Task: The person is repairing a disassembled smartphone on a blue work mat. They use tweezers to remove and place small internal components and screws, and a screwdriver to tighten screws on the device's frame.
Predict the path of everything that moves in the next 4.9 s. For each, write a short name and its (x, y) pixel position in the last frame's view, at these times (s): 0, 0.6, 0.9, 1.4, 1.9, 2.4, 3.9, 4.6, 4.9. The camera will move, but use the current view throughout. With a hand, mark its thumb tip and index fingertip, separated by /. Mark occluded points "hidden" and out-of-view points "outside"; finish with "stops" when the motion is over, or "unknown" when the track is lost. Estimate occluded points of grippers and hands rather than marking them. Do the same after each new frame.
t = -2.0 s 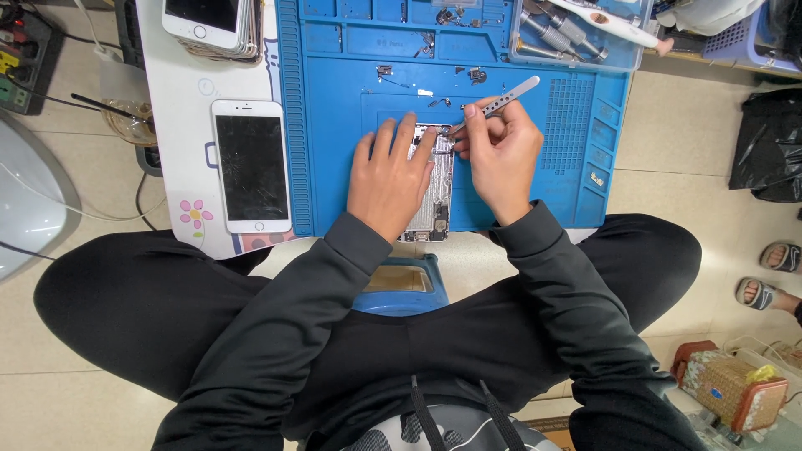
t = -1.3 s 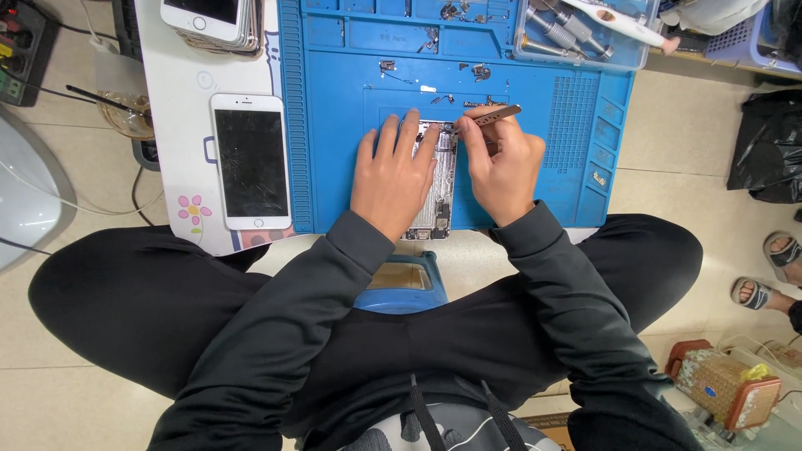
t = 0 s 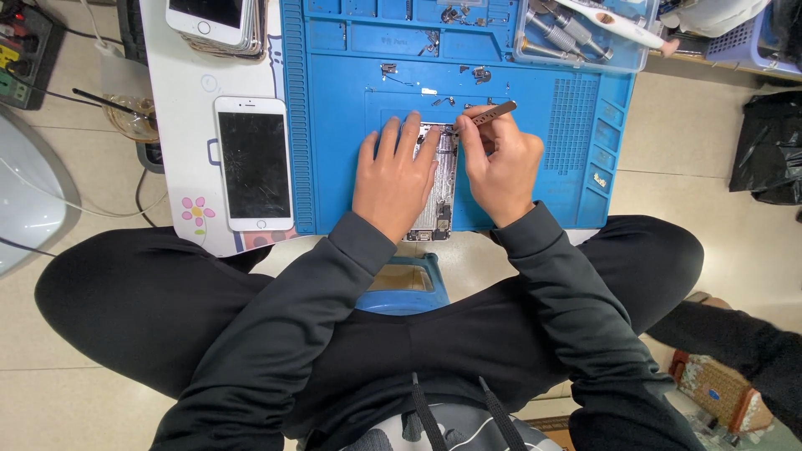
curved metal tweezers: (486, 116) (490, 116) (508, 116) (505, 122) (501, 103) (487, 137) (476, 142) stops
right hand: (466, 116)/(465, 115) (467, 117)/(467, 117) (484, 109)/(481, 112) (481, 115)/(478, 111) (489, 128)/(491, 87) (471, 130)/(468, 124) (465, 139)/(463, 130) stops

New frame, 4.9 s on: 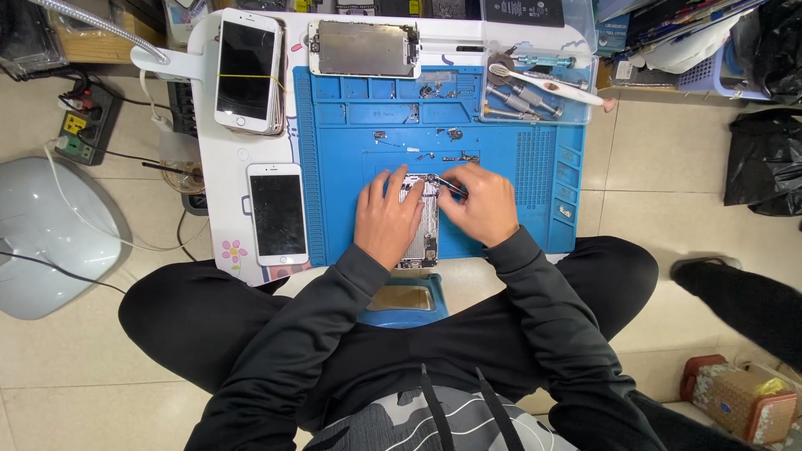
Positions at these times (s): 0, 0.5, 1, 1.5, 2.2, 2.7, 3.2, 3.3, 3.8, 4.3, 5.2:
right hand: (445, 186)/(442, 179) (450, 181)/(447, 178) (445, 195)/(445, 193) (448, 196)/(446, 196) (442, 193)/(444, 193) (436, 204)/(440, 202) (439, 203)/(442, 202) (438, 201)/(441, 199) (439, 197)/(447, 187) (441, 197)/(452, 184) (433, 193)/(440, 184)

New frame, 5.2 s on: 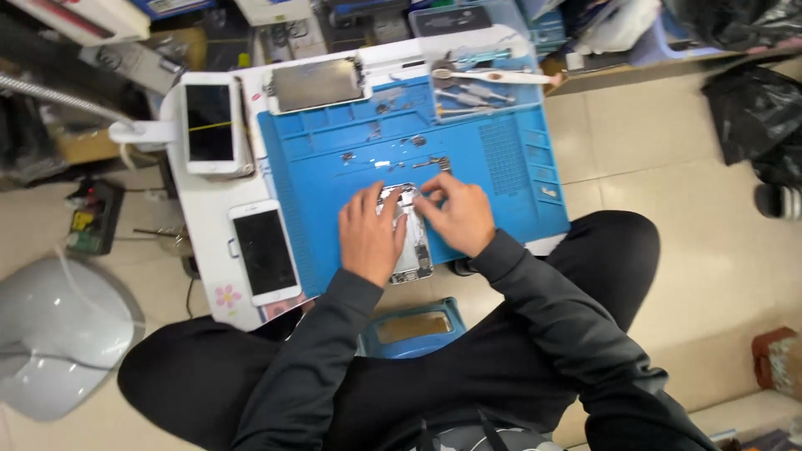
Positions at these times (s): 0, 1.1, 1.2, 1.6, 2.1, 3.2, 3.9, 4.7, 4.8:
curved metal tweezers: (434, 198) (433, 200) (433, 200) (442, 192) (441, 186) stops
right hand: (417, 203)/(424, 194) (416, 203)/(420, 199) (416, 203)/(419, 200) (419, 188)/(419, 187) stops

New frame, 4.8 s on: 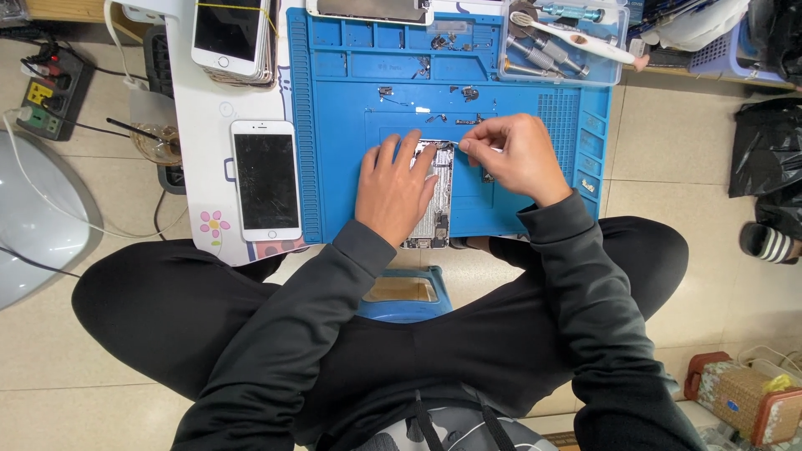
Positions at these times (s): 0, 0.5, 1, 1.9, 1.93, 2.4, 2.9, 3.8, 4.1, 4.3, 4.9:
curved metal tweezers: (491, 148) (503, 153) (507, 153) (489, 145) (489, 145) (489, 145) (489, 145) (479, 157) stops
right hand: (468, 144)/(462, 150) (485, 149)/(479, 151) (491, 148)/(485, 149) (468, 143)/(461, 145) (467, 143)/(461, 145) (468, 143)/(461, 145) (466, 143)/(461, 145) (463, 153)/(459, 146) stops

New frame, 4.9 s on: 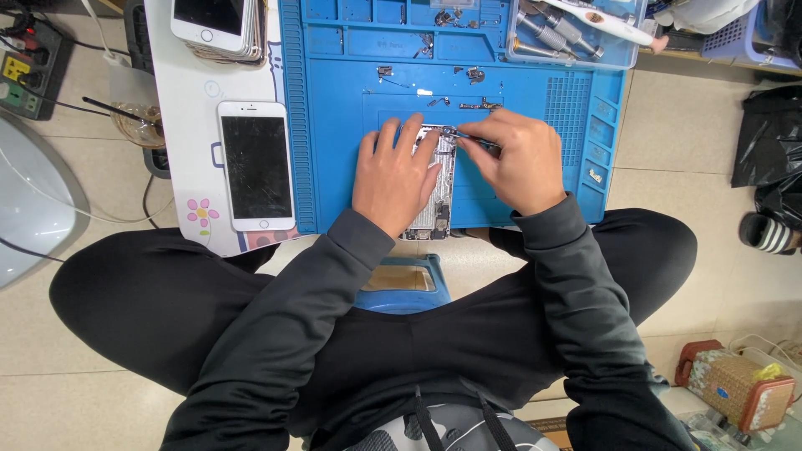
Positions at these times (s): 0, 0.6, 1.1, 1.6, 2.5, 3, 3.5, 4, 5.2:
curved metal tweezers: (484, 143) (481, 140) (481, 140) (482, 142) (475, 124) (474, 123) (474, 122) (492, 110) (496, 83)
right hand: (467, 136)/(462, 130) (467, 134)/(460, 130) (466, 135)/(461, 130) (466, 135)/(461, 130) (452, 127)/(449, 124) (452, 130)/(452, 125) (455, 129)/(453, 125) (481, 108)/(491, 87) (473, 74)/(470, 78)

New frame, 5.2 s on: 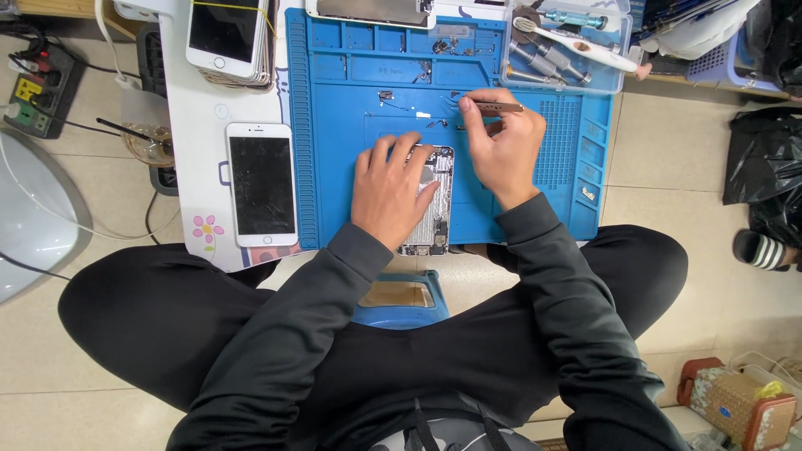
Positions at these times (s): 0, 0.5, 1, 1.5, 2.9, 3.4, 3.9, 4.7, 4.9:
curved metal tweezers: (490, 106) (483, 104) (483, 103) (483, 104) (487, 195) (534, 187) (539, 241) (550, 207) (547, 197)
left hand: (433, 182)/(429, 151) (433, 182)/(430, 151) (434, 182)/(429, 151) (432, 182)/(430, 152) (438, 166)/(441, 164) (434, 162)/(438, 157) (465, 204)/(463, 191) (467, 202)/(468, 197) (469, 205)/(470, 200)
right hand: (468, 98)/(465, 101) (463, 97)/(462, 101) (463, 97)/(461, 100) (465, 97)/(462, 100) (464, 183)/(458, 181) (496, 170)/(496, 172) (499, 214)/(499, 214) (517, 199)/(510, 202) (520, 190)/(509, 200)

